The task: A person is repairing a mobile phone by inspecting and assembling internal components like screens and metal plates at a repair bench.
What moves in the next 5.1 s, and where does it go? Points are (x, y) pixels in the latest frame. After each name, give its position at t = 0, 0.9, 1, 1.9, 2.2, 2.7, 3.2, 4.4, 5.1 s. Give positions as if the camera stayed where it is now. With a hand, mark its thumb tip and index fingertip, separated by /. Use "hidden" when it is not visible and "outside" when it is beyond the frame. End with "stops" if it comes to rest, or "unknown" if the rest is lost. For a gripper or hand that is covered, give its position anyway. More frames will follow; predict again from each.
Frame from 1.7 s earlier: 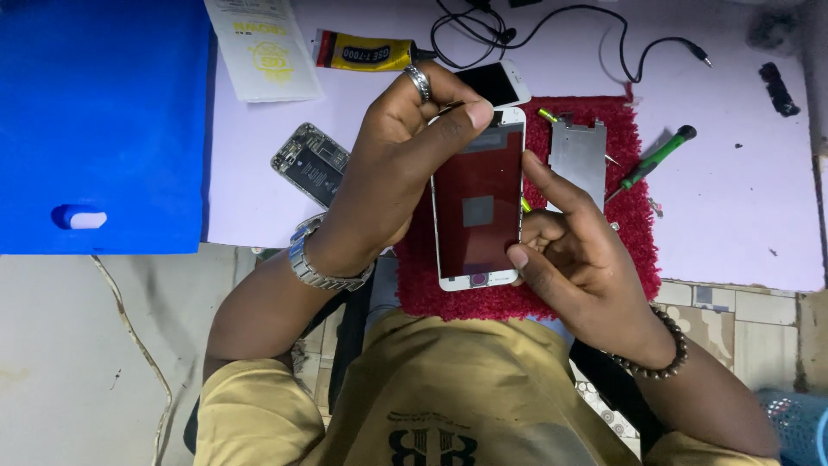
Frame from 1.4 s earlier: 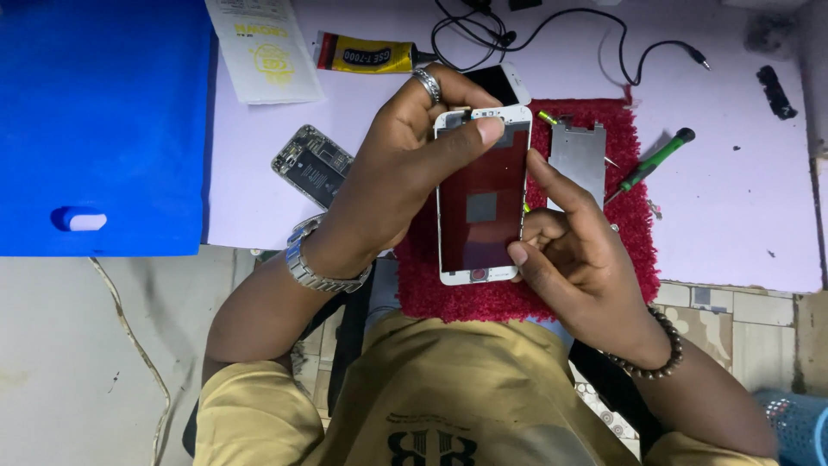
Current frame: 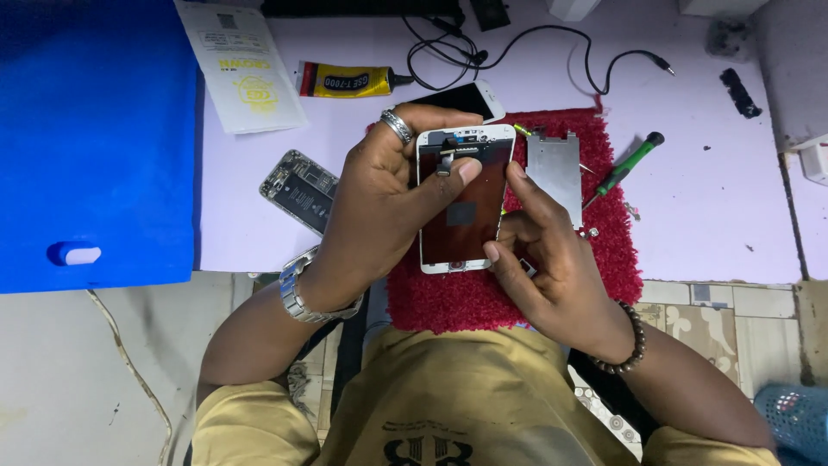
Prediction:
white phone screen assembly with red backing: (462, 202) (463, 202) (464, 201) (462, 202) (467, 199) (478, 190) (470, 197) (465, 186) (481, 185)
left hand: (476, 165)/(473, 124) (475, 166)/(477, 119) (470, 160)/(478, 119) (470, 163)/(477, 123) (475, 162)/(480, 108) (433, 156)/(517, 153) (439, 161)/(509, 155) (460, 164)/(478, 118) (487, 181)/(474, 110)
right hand: (492, 250)/(519, 167) (490, 249)/(516, 165) (490, 249)/(515, 166) (492, 252)/(520, 171) (498, 252)/(521, 160) (514, 232)/(512, 153) (486, 247)/(494, 164) (484, 261)/(482, 254) (483, 260)/(486, 266)

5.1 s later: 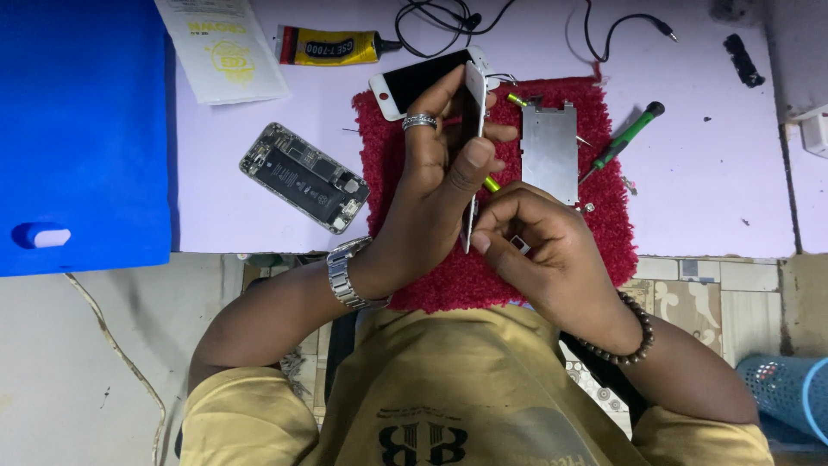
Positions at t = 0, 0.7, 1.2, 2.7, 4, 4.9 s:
white phone screen assembly with red backing: (475, 155) (476, 158) (474, 160) (468, 109) (406, 114) (414, 116)
left hand: (481, 148)/(466, 72) (481, 145)/(475, 73) (478, 143)/(471, 75) (467, 141)/(412, 62) (370, 77)/(451, 30) (378, 73)/(458, 41)
right hand: (476, 235)/(479, 242) (476, 237)/(478, 247) (476, 235)/(476, 245) (505, 201)/(474, 188) (431, 245)/(450, 238) (450, 231)/(458, 236)

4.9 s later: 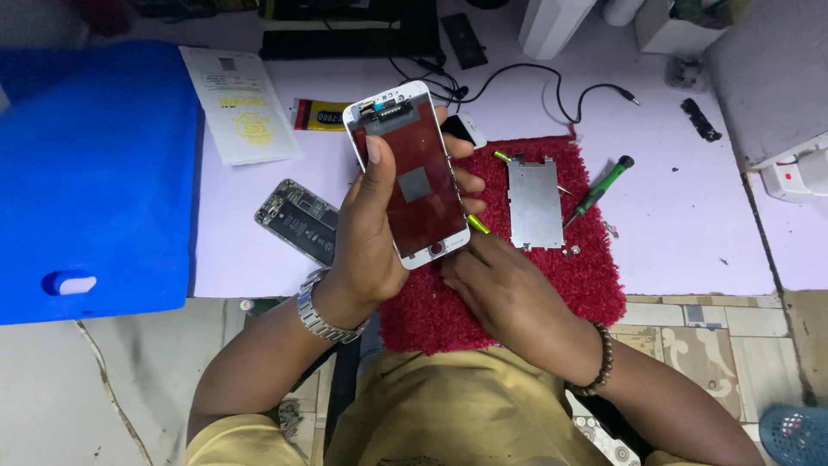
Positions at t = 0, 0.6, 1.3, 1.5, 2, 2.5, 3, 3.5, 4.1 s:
white phone screen assembly with red backing: (408, 176) (408, 176) (435, 193) (433, 194) (429, 195) (416, 200) (411, 205) (417, 213) (425, 217)
home button with flex cable: hidden (462, 264) (452, 265) (450, 267) (446, 268) (448, 271) (448, 273) (450, 280) (454, 284)
left hand: (377, 144)/(443, 117) (377, 143)/(437, 117) (411, 156)/(483, 167) (406, 157)/(466, 141) (403, 157)/(460, 138) (384, 176)/(439, 137) (385, 190)/(432, 139) (407, 209)/(444, 152) (423, 215)/(459, 162)
right hand: (444, 274)/(451, 279) (476, 272)/(473, 259) (478, 272)/(474, 267) (475, 274)/(465, 267) (469, 282)/(458, 260) (479, 278)/(463, 270) (475, 284)/(466, 271) (464, 278)/(463, 270) (467, 285)/(469, 275)

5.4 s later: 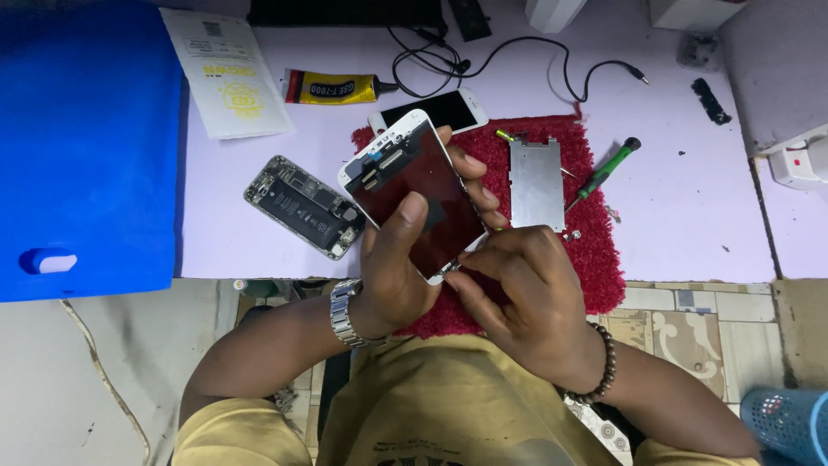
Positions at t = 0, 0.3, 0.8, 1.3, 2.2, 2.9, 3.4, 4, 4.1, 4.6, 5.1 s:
white phone screen assembly with red backing: (414, 198) (406, 185) (405, 183) (423, 170) (466, 131) (429, 153) (424, 164) (413, 214) (415, 217) (422, 228) (424, 233)
home button with flex cable: (452, 267) (449, 256) (449, 255) (478, 232) (507, 221) (502, 210) (447, 239) (422, 264) (422, 269) (408, 279) (409, 278)
left hand: (414, 198)/(449, 137) (398, 178)/(428, 118) (392, 169)/(424, 114) (431, 185)/(419, 111) (448, 179)/(410, 107) (431, 177)/(437, 96) (435, 157)/(419, 123) (425, 212)/(413, 205) (421, 219)/(374, 156) (425, 220)/(388, 157) (407, 221)/(386, 159)
right hand: (452, 278)/(469, 260) (442, 285)/(464, 251) (466, 263)/(458, 255) (483, 234)/(487, 226) (517, 219)/(501, 223) (491, 231)/(506, 216) (532, 243)/(550, 217) (496, 234)/(504, 218) (492, 239)/(501, 213) (495, 224)/(507, 212) (489, 229)/(498, 225)

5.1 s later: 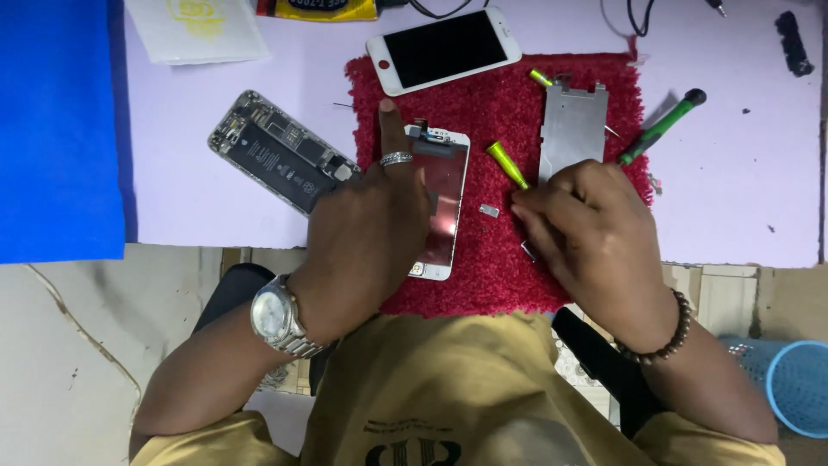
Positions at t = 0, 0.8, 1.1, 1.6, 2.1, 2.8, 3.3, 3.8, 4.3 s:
small silver metal bracket: (489, 210) (486, 209) (489, 205) (446, 241) (435, 247) (419, 257) (432, 260) (446, 264) (440, 262)
left hand: (414, 189)/(390, 109) (399, 278)/(393, 214) (409, 274)/(398, 217) (406, 248)/(409, 215) (423, 255)/(420, 203) (394, 248)/(405, 226) (395, 284)/(402, 245) (410, 269)/(423, 254) (415, 273)/(419, 239)
right hand: (513, 207)/(526, 203) (490, 222)/(498, 203) (494, 216)/(498, 197) (455, 252)/(453, 234) (442, 259)/(449, 243) (429, 268)/(427, 252) (467, 261)/(466, 230) (453, 277)/(450, 241) (444, 276)/(435, 240)

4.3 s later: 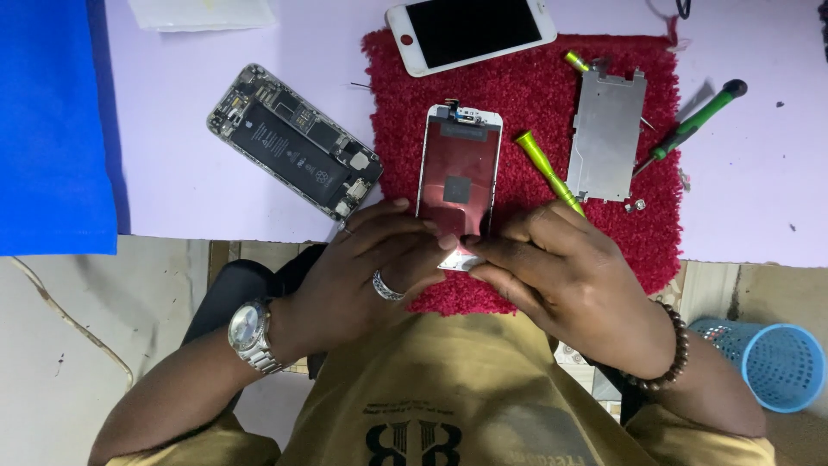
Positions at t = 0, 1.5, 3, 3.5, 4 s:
large silver metal backplate: (607, 135) (607, 135) (721, 93) (774, 87) (777, 120)
small silver metal bracket: (470, 261) (753, 166) hidden hidden hidden
left hand: (438, 270)/(448, 236) (425, 267)/(429, 233) (427, 269)/(438, 240) (427, 269)/(439, 243) (435, 270)/(450, 246)
right hand: (474, 277)/(467, 239) (767, 163)/(785, 173) (779, 80)/(814, 81) outside outside

